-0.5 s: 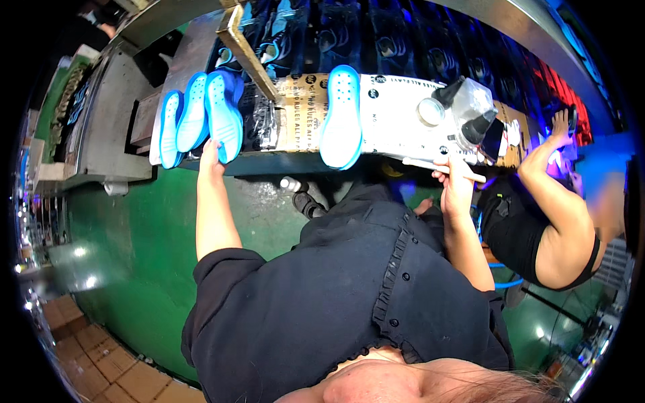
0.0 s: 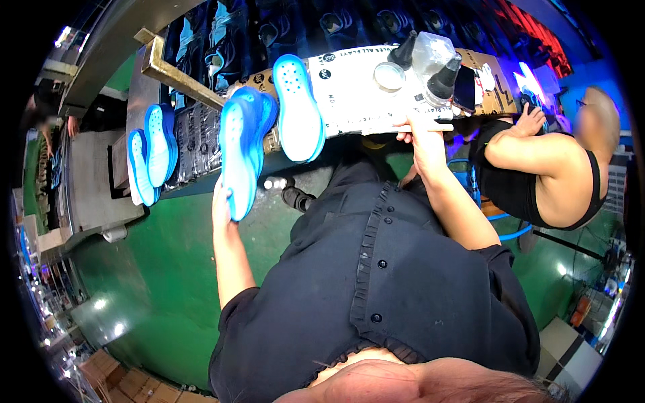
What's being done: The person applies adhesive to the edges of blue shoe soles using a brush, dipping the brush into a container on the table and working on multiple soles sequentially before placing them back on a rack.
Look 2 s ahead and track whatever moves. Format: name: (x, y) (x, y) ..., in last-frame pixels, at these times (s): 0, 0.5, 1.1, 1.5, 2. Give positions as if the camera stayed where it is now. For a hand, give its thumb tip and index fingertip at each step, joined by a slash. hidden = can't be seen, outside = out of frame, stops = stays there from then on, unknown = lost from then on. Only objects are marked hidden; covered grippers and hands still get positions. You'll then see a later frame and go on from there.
stack of blue shoe soles: (243, 149) (251, 118) (261, 100) (287, 83) (292, 92)
wooden-handled glue brush: (408, 128) (422, 134) (430, 139) (406, 160) (407, 157)
left hand: (229, 191)/(227, 171) (235, 149)/(228, 147) (300, 147)/(273, 124) (334, 154)/(315, 130) (335, 157)/(320, 139)
right hand: (410, 115)/(399, 124) (426, 120)/(414, 128) (434, 127)/(418, 133) (397, 149)/(392, 151) (399, 149)/(394, 147)

